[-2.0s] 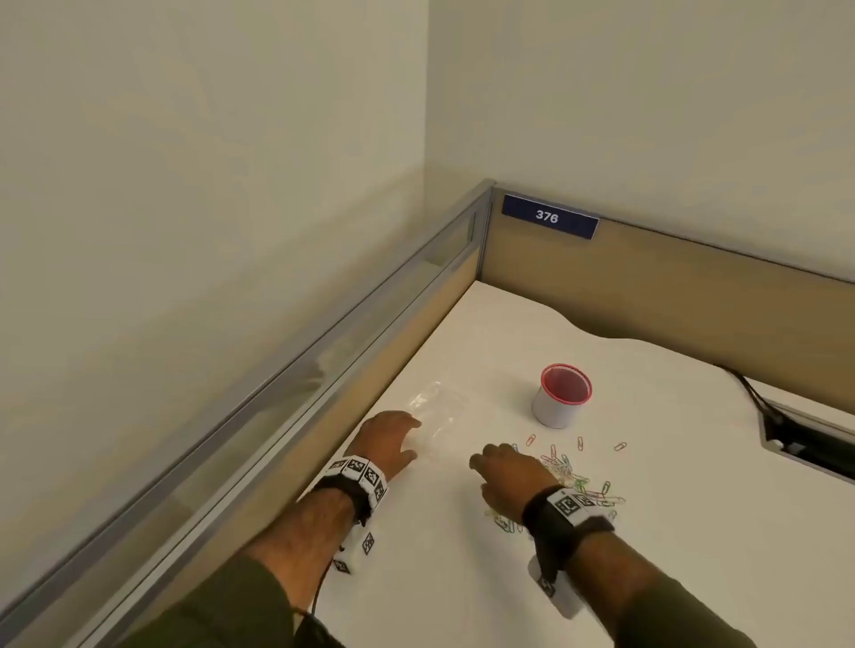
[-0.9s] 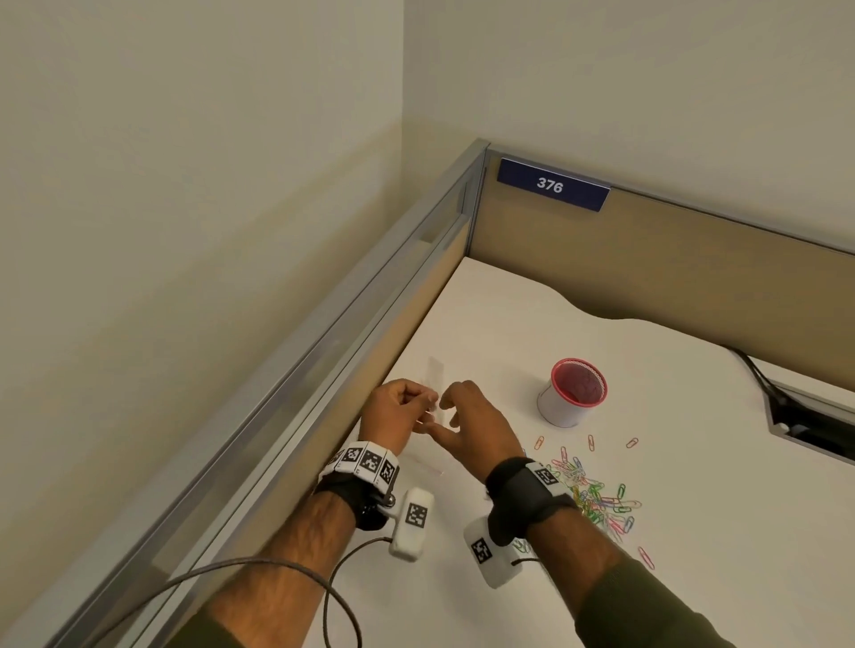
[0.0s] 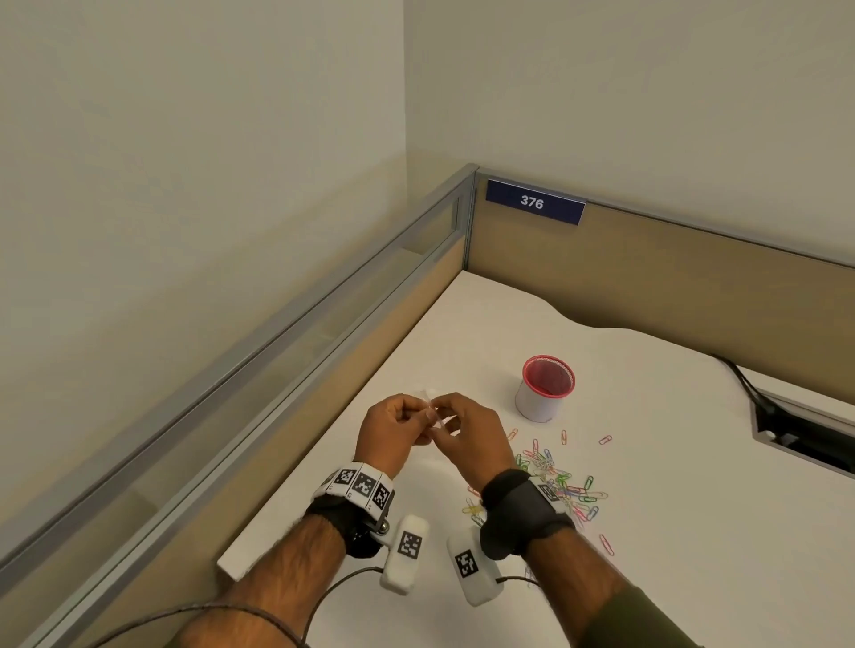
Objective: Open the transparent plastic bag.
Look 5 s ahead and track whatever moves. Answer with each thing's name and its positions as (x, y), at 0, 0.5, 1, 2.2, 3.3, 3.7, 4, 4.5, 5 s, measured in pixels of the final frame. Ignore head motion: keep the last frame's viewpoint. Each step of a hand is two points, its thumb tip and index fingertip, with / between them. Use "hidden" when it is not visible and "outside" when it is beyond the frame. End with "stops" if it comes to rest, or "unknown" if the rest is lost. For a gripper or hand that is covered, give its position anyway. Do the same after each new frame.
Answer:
transparent plastic bag: (430, 408) (437, 405) (449, 426) (455, 418) (454, 415) (449, 413) (450, 418) (450, 419) (462, 415)
left hand: (430, 414)/(430, 412) (441, 411)/(447, 427) (440, 423)/(429, 432) (430, 419)/(431, 409) (466, 429)/(465, 396) (462, 441)/(452, 386) (477, 443)/(473, 400) (470, 444)/(472, 416) (482, 436)/(481, 402)
right hand: (428, 422)/(429, 409) (455, 412)/(445, 418) (467, 415)/(472, 416) (500, 412)/(491, 412) (462, 408)/(459, 416) (465, 399)/(464, 408) (457, 407)/(454, 419) (450, 432)/(445, 440) (452, 428)/(451, 428)

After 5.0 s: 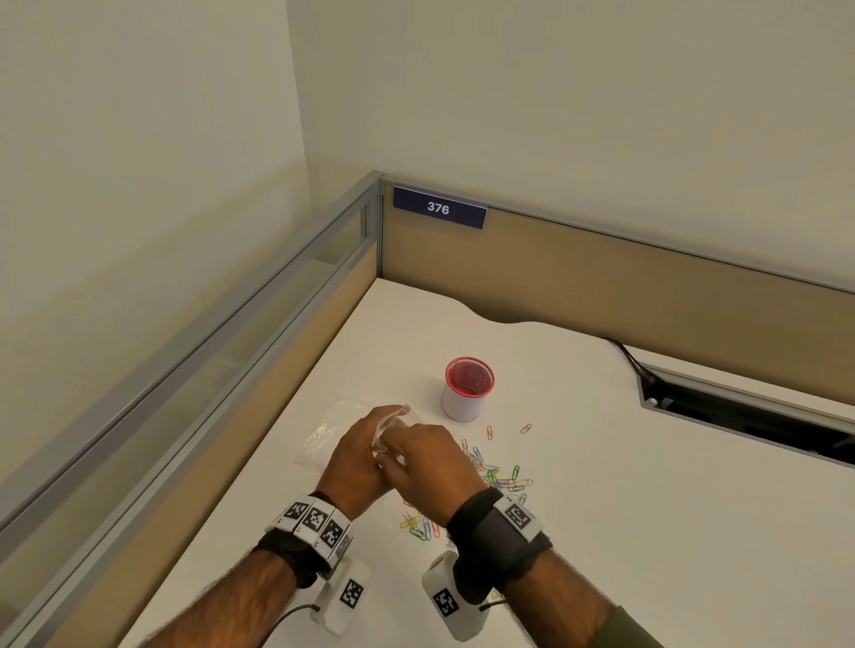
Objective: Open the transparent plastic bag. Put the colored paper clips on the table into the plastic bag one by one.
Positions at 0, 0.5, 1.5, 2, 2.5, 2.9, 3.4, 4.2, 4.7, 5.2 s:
transparent plastic bag: (389, 432) (375, 432) (367, 435) (370, 438) (373, 450) (375, 445) (389, 437) (410, 434) (385, 443) (377, 444)
pile of colored paper clips: (484, 486) (484, 486) (484, 486) (484, 486) (484, 486) (484, 486) (484, 486) (484, 486) (484, 486) (459, 507)
pinch of colored paper clips: hidden hidden hidden hidden hidden hidden (485, 460) (432, 398) hidden hidden
left hand: (411, 450)/(408, 414) (410, 450)/(401, 425) (391, 453)/(377, 428) (397, 455)/(381, 429) (397, 466)/(383, 439) (401, 463)/(385, 436) (410, 455)/(398, 426) (428, 451)/(414, 428) (406, 459)/(392, 435) (400, 462)/(385, 434)
right hand: (380, 448)/(379, 447) (378, 442)/(374, 436) (521, 487)/(505, 467) (506, 494)/(500, 486) (473, 507)/(488, 489) (463, 495)/(463, 485) (489, 461)/(485, 458) (437, 398)/(427, 389) (498, 505)/(490, 498) (488, 575)/(504, 546)

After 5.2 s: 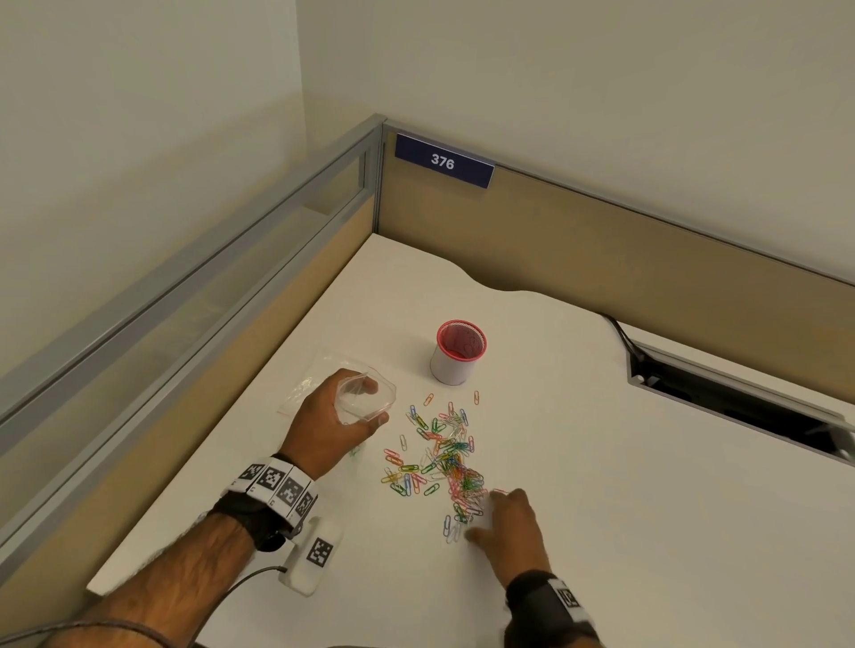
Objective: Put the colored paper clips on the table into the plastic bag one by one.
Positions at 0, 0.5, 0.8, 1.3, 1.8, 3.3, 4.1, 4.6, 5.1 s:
transparent plastic bag: (363, 399) (362, 399) (370, 398) (385, 396) (388, 397) (374, 408) (398, 404) (379, 403) (376, 403)
pile of colored paper clips: (444, 465) (427, 456) (430, 463) stops
pinch of colored paper clips: hidden hidden hidden (447, 391) (433, 370) hidden hidden hidden hidden
left hand: (386, 418)/(373, 390) (386, 417)/(374, 391) (391, 415)/(378, 389) (404, 416)/(393, 389) (407, 415)/(394, 389) (395, 426)/(381, 399) (415, 422)/(403, 393) (399, 420)/(386, 394) (395, 420)/(381, 393)
right hand: (465, 531)/(482, 506) (445, 473)/(445, 451) (466, 452)/(459, 456) (452, 389)/(447, 383) (441, 352)/(432, 345) (457, 444)/(454, 443) (422, 377)/(415, 371) (467, 395)/(469, 390) (447, 457)/(447, 449)

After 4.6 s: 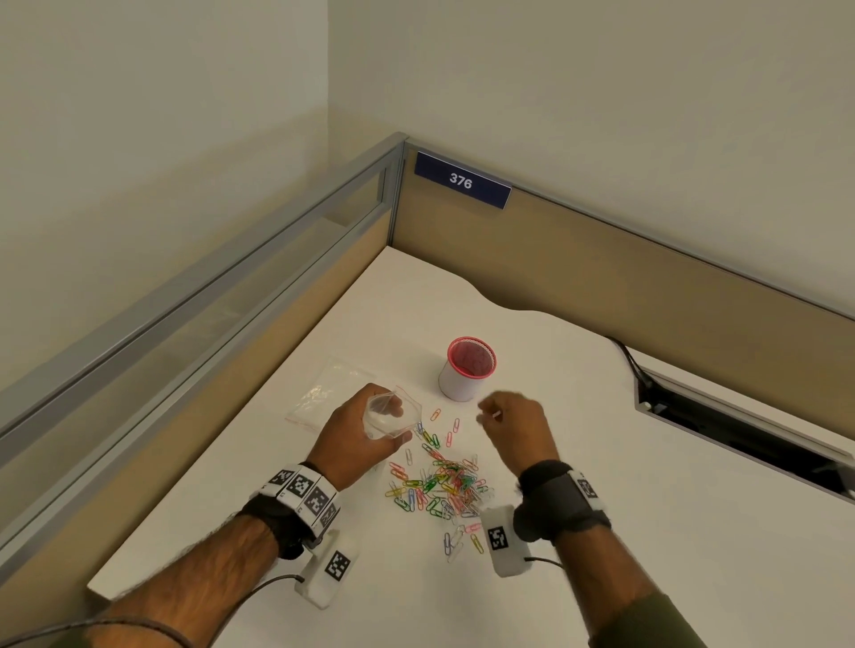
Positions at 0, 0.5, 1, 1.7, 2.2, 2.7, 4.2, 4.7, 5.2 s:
transparent plastic bag: (390, 417) (387, 417) (392, 416) (400, 417) (394, 418) (385, 414) (401, 413) (385, 426) (389, 446)
pinch of colored paper clips: hidden hidden (469, 440) (413, 396) hidden hidden hidden hidden hidden
left hand: (408, 435)/(397, 408) (405, 435)/(392, 407) (409, 436)/(396, 407) (419, 435)/(407, 407) (412, 436)/(399, 410) (405, 432)/(390, 405) (417, 431)/(408, 404) (404, 445)/(391, 419) (410, 464)/(394, 435)
right hand: (477, 414)/(479, 408) (452, 474)/(452, 467) (477, 441)/(475, 442) (421, 390)/(414, 388) (492, 481)/(486, 469) (444, 506)/(462, 470) (425, 387)/(420, 388) (509, 514)/(507, 510) (462, 562)/(445, 562)

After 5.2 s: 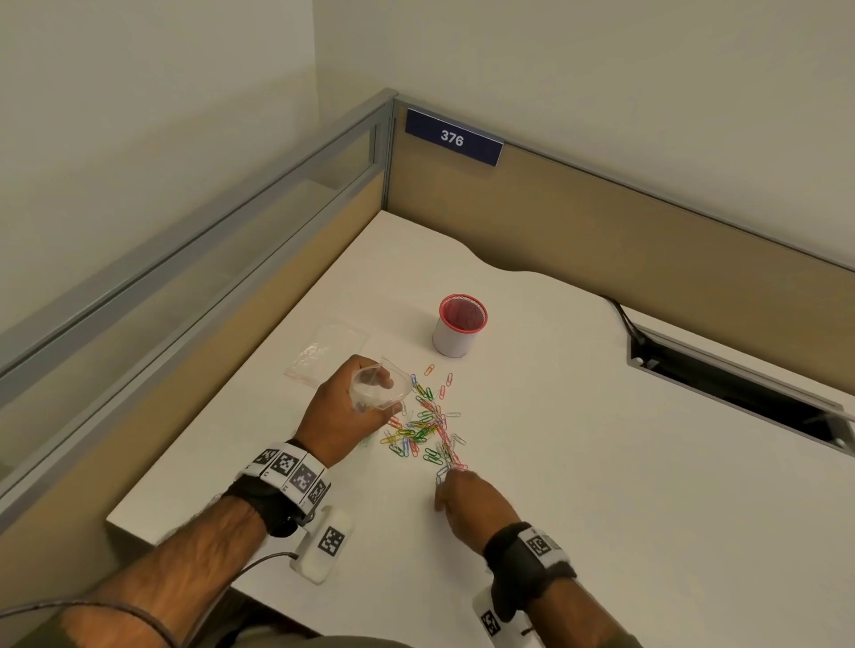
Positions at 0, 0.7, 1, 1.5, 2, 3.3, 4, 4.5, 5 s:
transparent plastic bag: (378, 389) (363, 387) (363, 377) (368, 361) (380, 361) (387, 358) (355, 338) (361, 354) (366, 360)
pile of colored paper clips: (426, 430) (426, 430) (426, 431) (410, 426) (416, 421) (416, 421) (416, 421) (409, 418) (399, 407)
left hand: (398, 405)/(383, 379) (383, 401)/(368, 377) (382, 392)/(367, 368) (385, 375)/(373, 351) (396, 376)/(384, 351) (401, 373)/(389, 348) (374, 354)/(360, 330) (380, 370)/(366, 347) (384, 375)/(370, 352)
right hand: (452, 499)/(437, 499) (475, 444)/(459, 444) (450, 457)/(465, 424) (426, 423)/(437, 421) (441, 418)/(441, 422) (461, 361)/(452, 354) (439, 378)/(426, 362) (434, 432)/(436, 407) (416, 424)/(419, 418)

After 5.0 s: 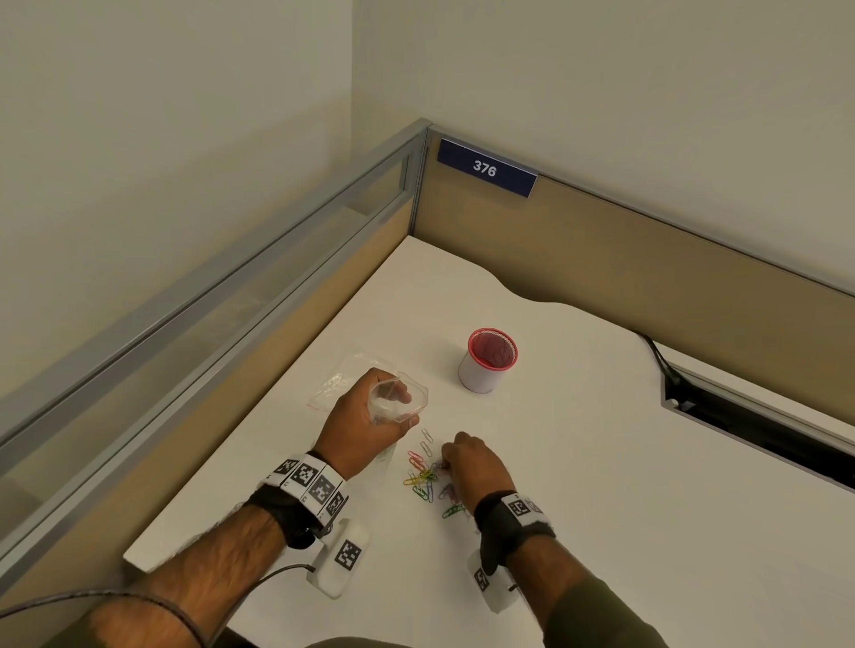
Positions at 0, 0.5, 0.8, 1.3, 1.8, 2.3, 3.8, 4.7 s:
transparent plastic bag: (397, 402) (411, 404) (417, 407) (415, 406) (408, 408) (402, 409) (413, 407) (378, 393)
pinch of colored paper clips: hidden (467, 398) (424, 393) hidden hidden hidden hidden hidden
left hand: (414, 419)/(400, 394) (428, 423)/(415, 397) (441, 422)/(430, 394) (430, 422)/(419, 398) (426, 426)/(413, 400) (420, 424)/(407, 400) (435, 420)/(426, 397) (397, 406)/(384, 383)
right hand: (442, 467)/(445, 459) (474, 399)/(470, 392) (430, 398)/(427, 396) (506, 422)/(495, 416) (468, 470)/(464, 468) (449, 484)/(458, 477) (425, 390)/(421, 390) (426, 443)/(418, 434)

